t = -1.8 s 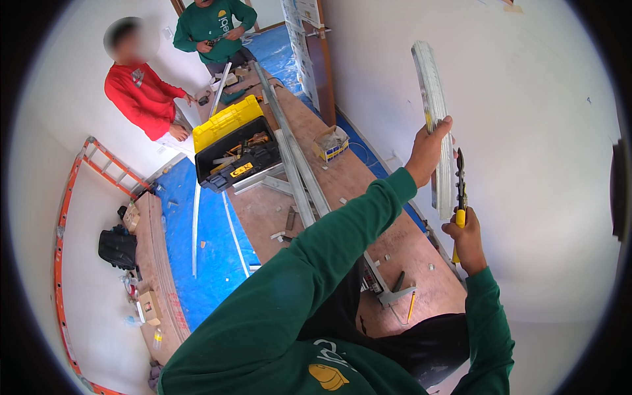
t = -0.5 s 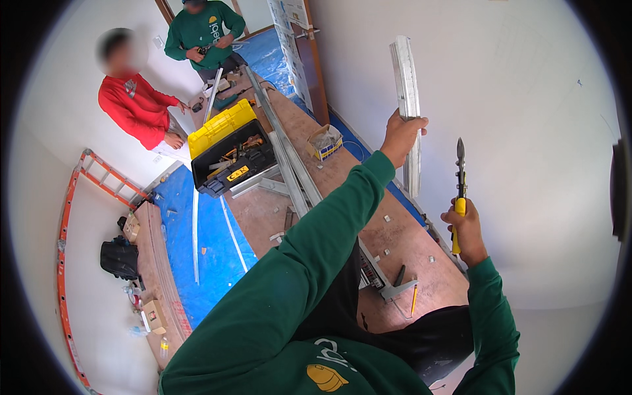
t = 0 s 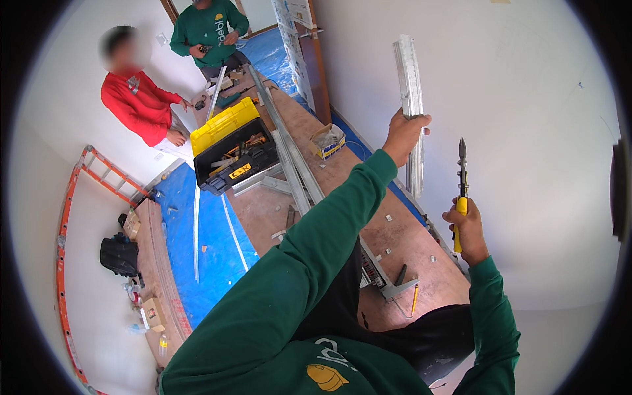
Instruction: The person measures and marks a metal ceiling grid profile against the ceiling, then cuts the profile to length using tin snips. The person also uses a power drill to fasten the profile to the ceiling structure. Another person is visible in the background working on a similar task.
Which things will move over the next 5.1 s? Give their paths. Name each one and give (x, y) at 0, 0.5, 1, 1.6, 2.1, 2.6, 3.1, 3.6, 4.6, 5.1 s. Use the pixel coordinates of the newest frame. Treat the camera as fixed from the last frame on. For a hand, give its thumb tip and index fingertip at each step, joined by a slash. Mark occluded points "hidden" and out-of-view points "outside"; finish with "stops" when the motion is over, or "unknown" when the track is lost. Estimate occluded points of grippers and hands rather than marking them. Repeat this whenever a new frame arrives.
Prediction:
short metal channel: (413, 109) (416, 111) (418, 113) (419, 121) (406, 114) (401, 120) (424, 171) (385, 225) (373, 228) (373, 228)
yellow-handled tin snips: (462, 197) (462, 198) (460, 197) (462, 197) (462, 196) (454, 257) (438, 284) stops
long metal channel: (297, 165) (297, 165) (297, 165) (297, 165) (297, 165) (297, 165) (297, 165) (297, 165) (297, 165) (314, 177)
left hand: (430, 116)/(423, 114) (432, 119)/(425, 117) (433, 122)/(427, 120) (420, 98)/(426, 111) (381, 84)/(412, 96) (388, 87)/(408, 101) (432, 181)/(421, 167) (386, 227)/(389, 220) (300, 163)/(280, 151) (315, 172)/(284, 165)
right hand: (446, 215)/(453, 203) (446, 215)/(453, 203) (445, 215)/(452, 205) (446, 214)/(452, 205) (442, 211)/(448, 206) (439, 275)/(450, 266) (424, 303)/(446, 287) (456, 313)/(475, 303) (383, 215)/(402, 206) (356, 240)/(369, 225)

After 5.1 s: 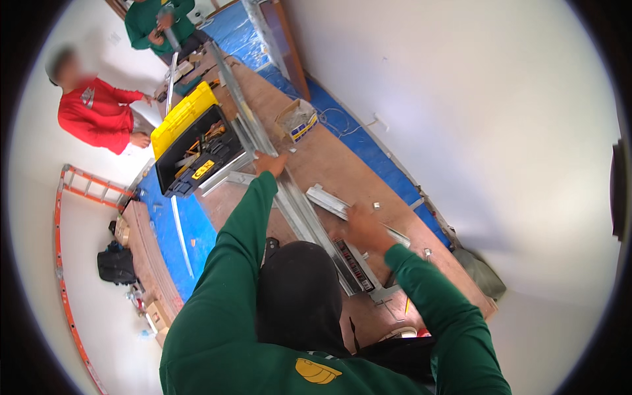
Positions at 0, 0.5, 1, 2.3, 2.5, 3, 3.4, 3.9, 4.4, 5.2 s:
long metal channel: (278, 170) (275, 155) (369, 133) hidden hidden (536, 273) stops
teal power drill: (188, 86) (188, 86) (188, 86) (188, 86) (188, 86) (188, 86) (188, 86) (215, 82) (204, 70) (486, 181)
left hand: (286, 156)/(252, 151) (276, 140)/(262, 156) (267, 156)/(271, 156) (300, 176)/(297, 174) (296, 174)/(288, 168) (206, 129)/(201, 130) (183, 79)/(189, 83) (179, 87)/(198, 85) (166, 84)/(192, 66) (546, 114)/(544, 142)
right hand: (337, 235)/(351, 214) (325, 247)/(343, 232) (427, 213)/(434, 188) unknown

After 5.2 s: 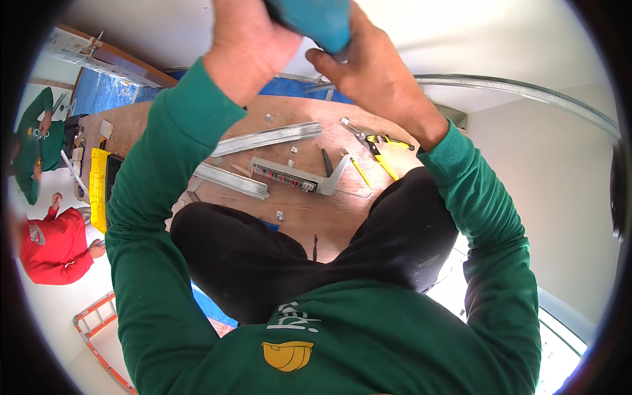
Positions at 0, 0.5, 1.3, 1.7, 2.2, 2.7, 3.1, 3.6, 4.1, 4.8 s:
short metal channel: (265, 138) (265, 138) (278, 136) (279, 137) (279, 137) (279, 137) (278, 137) (274, 139) stops
teal power drill: (314, 20) (387, 58) (356, 111) (356, 110) (359, 110) (357, 110) (357, 111) (357, 112) (355, 114) (352, 118)
left hand: outside (282, 140)/(279, 109) (281, 148)/(291, 121) stops
right hand: (310, 57)/outside (391, 89)/(393, 83) (358, 131)/(355, 119) (359, 130)/(348, 109) (360, 130)/(355, 119) (356, 126)/(356, 119) (356, 127)/(357, 121) (359, 129)/(358, 120) (358, 131)/(358, 120) (355, 129)/(354, 117)

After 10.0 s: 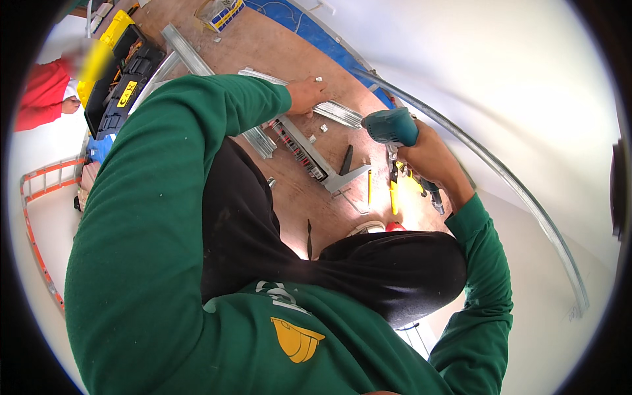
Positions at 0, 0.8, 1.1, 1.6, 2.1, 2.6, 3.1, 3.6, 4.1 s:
short metal channel: (306, 100) (305, 99) (305, 100) (337, 55) (305, 85) (308, 92) stops
teal power drill: (393, 127) (389, 127) (387, 127) (448, 118) (419, 142) (405, 137) (400, 131) stops
left hand: (307, 113)/(330, 97) (306, 114)/(330, 97) (307, 114)/(333, 98) (334, 65)/(335, 53) (295, 76)/(288, 85) (324, 101)/(327, 87) (327, 113)/(329, 92) stops
right hand: (402, 150)/(404, 137) (401, 150)/(401, 135) (398, 150)/(400, 130) (445, 152)/(449, 130) (419, 171)/(424, 140) (405, 163)/(405, 145) (402, 156)/(404, 139) stops

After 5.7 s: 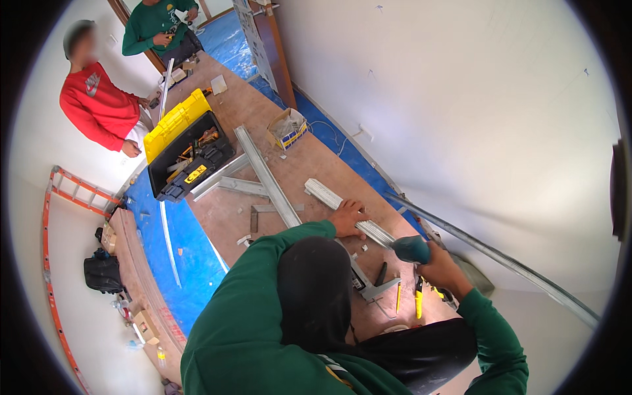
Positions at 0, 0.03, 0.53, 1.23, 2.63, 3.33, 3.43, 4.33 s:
teal power drill: (413, 251) (411, 252) (436, 229) (405, 233) (405, 248) stops
left hand: (364, 239)/(369, 219) (364, 239)/(369, 219) (362, 237)/(370, 218) (304, 247)/(297, 227) (366, 181)/(373, 146) (369, 335)/(380, 323) (380, 342)/(393, 327) (385, 327)/(394, 317)
right hand: (420, 266)/(423, 249) (419, 267)/(422, 249) (439, 252)/(439, 236) (413, 242)/(403, 243) (434, 249)/(449, 241) (421, 230)/(431, 225) (421, 229)/(431, 225) (417, 226)/(426, 226)

